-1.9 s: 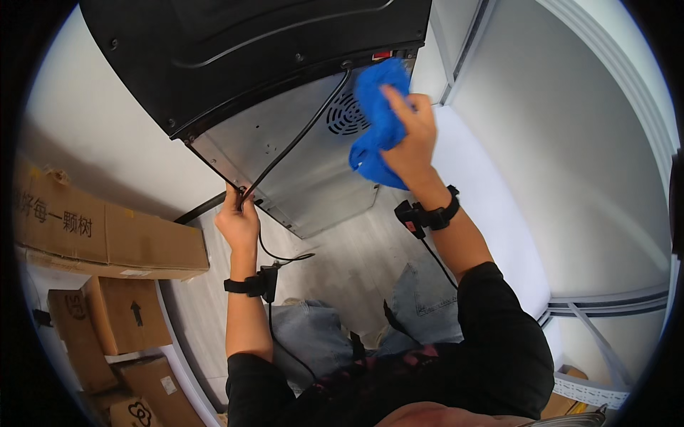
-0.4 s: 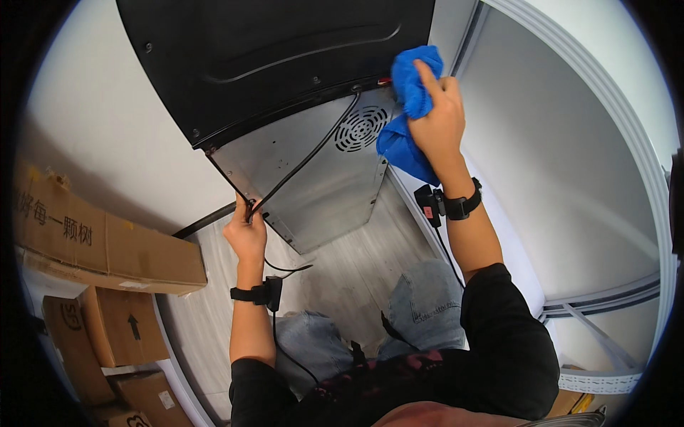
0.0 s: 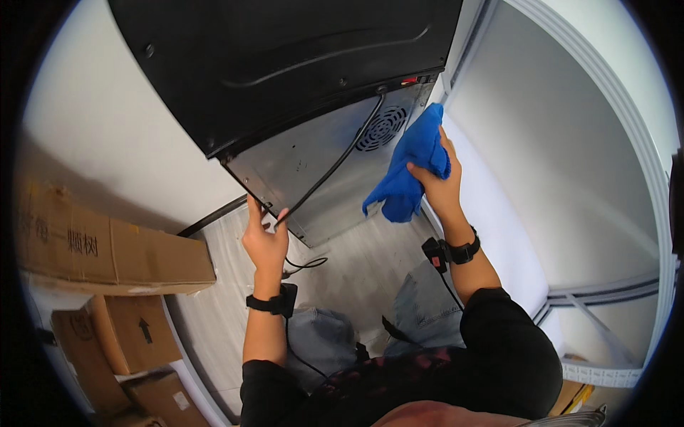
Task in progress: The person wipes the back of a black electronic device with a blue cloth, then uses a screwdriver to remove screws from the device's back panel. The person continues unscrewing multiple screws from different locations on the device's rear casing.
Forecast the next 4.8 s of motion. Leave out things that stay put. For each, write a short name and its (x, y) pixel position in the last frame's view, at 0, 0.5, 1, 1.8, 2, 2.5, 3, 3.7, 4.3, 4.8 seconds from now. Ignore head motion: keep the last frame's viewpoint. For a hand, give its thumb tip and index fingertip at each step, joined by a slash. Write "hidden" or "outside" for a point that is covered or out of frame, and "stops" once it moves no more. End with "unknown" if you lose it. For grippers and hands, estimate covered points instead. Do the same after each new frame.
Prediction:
blue cloth: (411, 165) (446, 169) (626, 74) (632, 125) stops
grey-handled screwdriver: hidden (657, 158) (657, 158) (646, 162) (648, 168) hidden outside outside outside outside
black power cord: (305, 199) (344, 220) stops
left hand: (283, 209)/(250, 189) (333, 264)/(326, 255) (636, 115)/(586, 80) (621, 107)/(603, 96) (617, 106)/(595, 98) (571, 18)/(549, 37) outside outside outside outside
right hand: (409, 167)/(433, 124) (437, 182)/(464, 148) (649, 128)/(632, 76) (641, 173)/(642, 163) (647, 183)/(644, 170) unknown

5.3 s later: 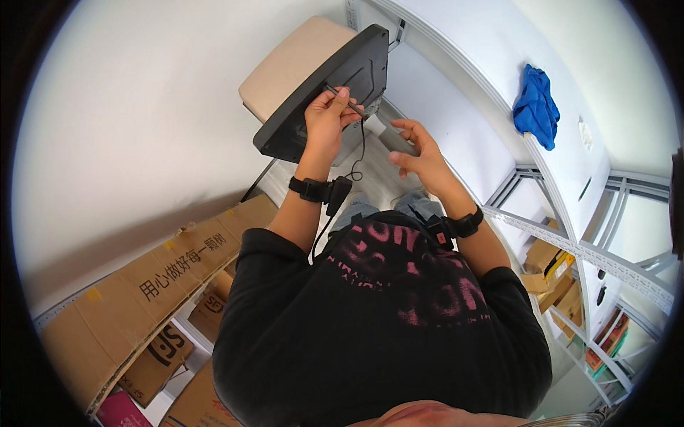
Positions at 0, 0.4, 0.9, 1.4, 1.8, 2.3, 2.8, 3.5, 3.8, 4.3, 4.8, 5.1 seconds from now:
grey-handled screwdriver: (374, 124) (375, 123) (375, 123) (377, 125) (376, 124) (374, 126) (372, 130) (395, 136) (437, 137) (506, 141) (504, 135) (482, 116)
small metal screw: hidden hidden hidden hidden hidden hidden hidden (349, 94) (417, 76) (494, 66) (497, 68) (509, 72)
left hand: (343, 90)/(349, 89) (344, 92)/(350, 87) (342, 91)/(349, 87) (342, 93)/(348, 84) (340, 90)/(347, 84) (342, 91)/(347, 87) (342, 91)/(348, 85) (343, 90)/(354, 86) (400, 82)/(407, 88) (496, 70)/(496, 67) (497, 71)/(499, 66) (454, 62)/(457, 64)
right hand: (395, 150)/(395, 123) (395, 149)/(394, 124) (392, 151)/(390, 128) (395, 152)/(392, 129) (395, 154)/(393, 127) (395, 157)/(391, 127) (389, 161)/(383, 136) (408, 168)/(403, 142) (442, 170)/(440, 146) (507, 166)/(506, 151) (508, 160)/(506, 144) (490, 142)/(486, 124)

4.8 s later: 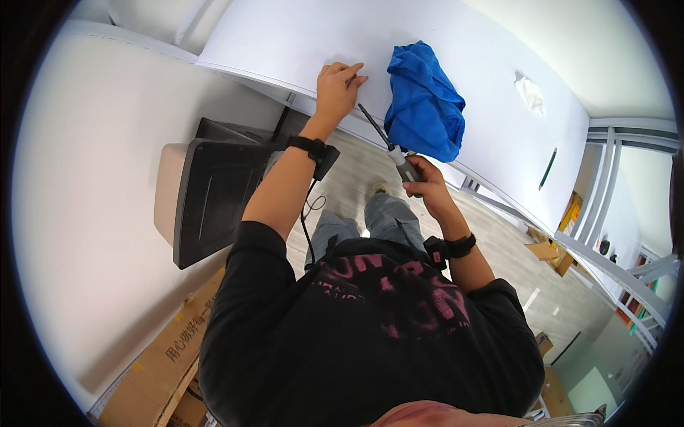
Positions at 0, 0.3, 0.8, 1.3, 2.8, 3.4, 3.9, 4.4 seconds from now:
grey-handled screwdriver: (395, 154) (353, 149) (265, 163) (258, 162) (247, 160) (250, 164) stops
small metal screw: (349, 81) (366, 78) stops
left hand: (363, 76)/(364, 69) (295, 107)/(303, 105) (220, 148)/(231, 136) stops
right hand: (405, 184)/(404, 162) (369, 178)/(365, 153) (286, 173)/(282, 163) (279, 167)/(275, 163) (266, 186)/(267, 157) (269, 185)/(269, 165) stops

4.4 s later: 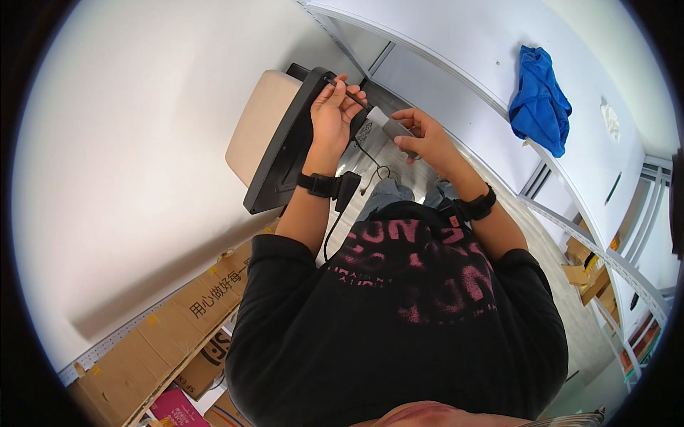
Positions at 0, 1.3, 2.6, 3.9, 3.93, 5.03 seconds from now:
grey-handled screwdriver: (377, 115) (441, 123) (466, 136) (306, 225) (306, 225) (301, 223)
small metal screw: hidden (404, 72) (491, 64) stops
left hand: (340, 81)/(347, 76) (397, 69)/(406, 72) (425, 93)/(432, 87) (267, 199)/(274, 192) stops
right hand: (397, 141)/(393, 120) (452, 159)/(450, 130) (482, 166)/(474, 141) (324, 244)/(320, 231) (324, 244)/(320, 231) (318, 249)/(311, 227)

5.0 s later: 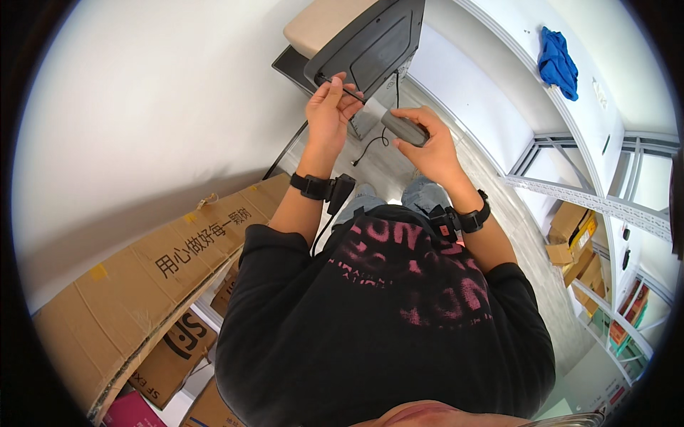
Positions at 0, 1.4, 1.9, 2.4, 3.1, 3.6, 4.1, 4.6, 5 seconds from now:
grey-handled screwdriver: (375, 108) (377, 114) (377, 115) (379, 118) (385, 119) (454, 122) (530, 103) (529, 97) (488, 94)
small metal screw: hidden hidden hidden hidden (324, 79) (421, 68) (511, 33) (524, 33) (527, 35)
left hand: (335, 80)/(344, 76) (342, 81)/(348, 76) (343, 82)/(347, 75) (345, 86)/(348, 77) (346, 87)/(347, 75) (411, 64)/(419, 68) (514, 38)/(512, 36) (516, 37)/(517, 32) (442, 55)/(447, 59)
right hand: (397, 138)/(398, 106) (401, 138)/(396, 117) (396, 145)/(392, 120) (397, 137)/(390, 126) (401, 140)/(396, 123) (463, 143)/(459, 129) (537, 119)/(533, 109) (538, 112)/(531, 103) (501, 110)/(491, 98)

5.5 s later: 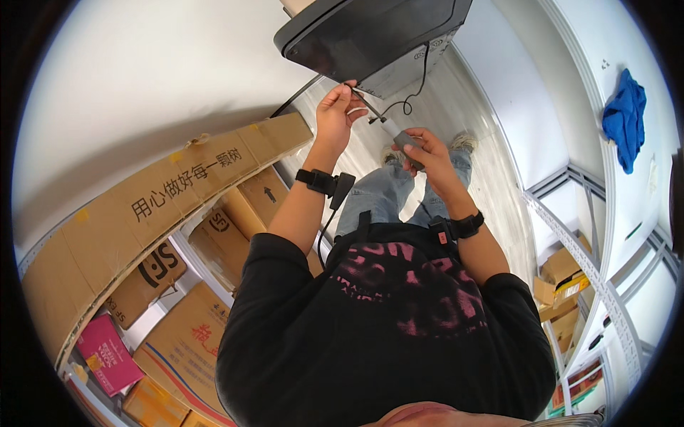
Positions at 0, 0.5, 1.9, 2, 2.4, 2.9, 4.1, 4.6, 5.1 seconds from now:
grey-handled screwdriver: (390, 127) (375, 119) (374, 113) (373, 115) (371, 116) (369, 117) (371, 117) (370, 119) (381, 126)
left hand: (345, 87)/(354, 84) (336, 78)/(346, 72) stops
right hand: (408, 146)/(404, 135) (392, 137)/(385, 131) (383, 143)/(394, 123) (387, 142)/(393, 125) (383, 144)/(391, 123) (381, 144)/(386, 124) (379, 139)/(385, 122) (374, 147)/(382, 124) (384, 153)/(391, 130)

